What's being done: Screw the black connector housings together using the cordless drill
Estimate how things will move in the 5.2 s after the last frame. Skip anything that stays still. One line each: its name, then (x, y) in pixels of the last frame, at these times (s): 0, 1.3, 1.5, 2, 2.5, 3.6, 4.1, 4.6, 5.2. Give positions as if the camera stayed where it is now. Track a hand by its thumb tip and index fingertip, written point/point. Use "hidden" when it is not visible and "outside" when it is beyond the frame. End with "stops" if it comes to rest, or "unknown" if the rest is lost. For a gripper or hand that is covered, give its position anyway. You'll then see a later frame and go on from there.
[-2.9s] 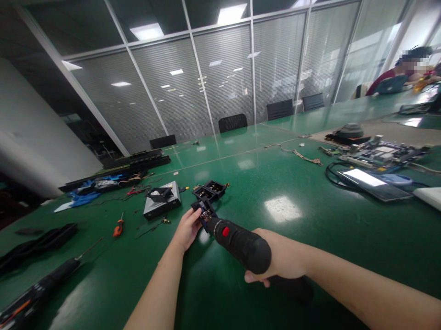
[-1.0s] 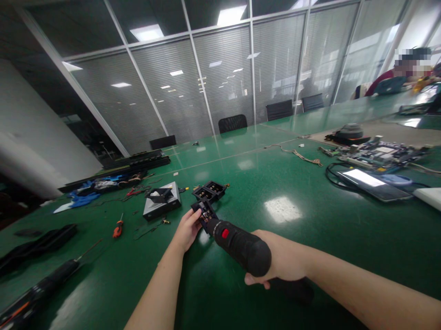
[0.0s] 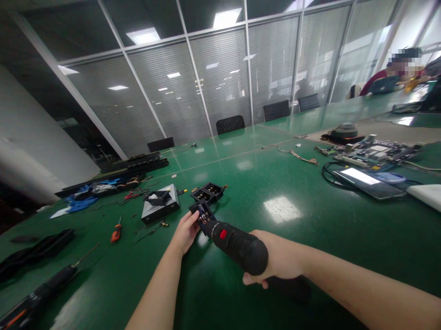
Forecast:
black cordless drill: (240, 248) (240, 240) stops
right hand: (245, 294)/(254, 276) (241, 289)/(234, 261) (240, 290)/(242, 267) (241, 287)/(244, 265) (240, 287)/(247, 272) stops

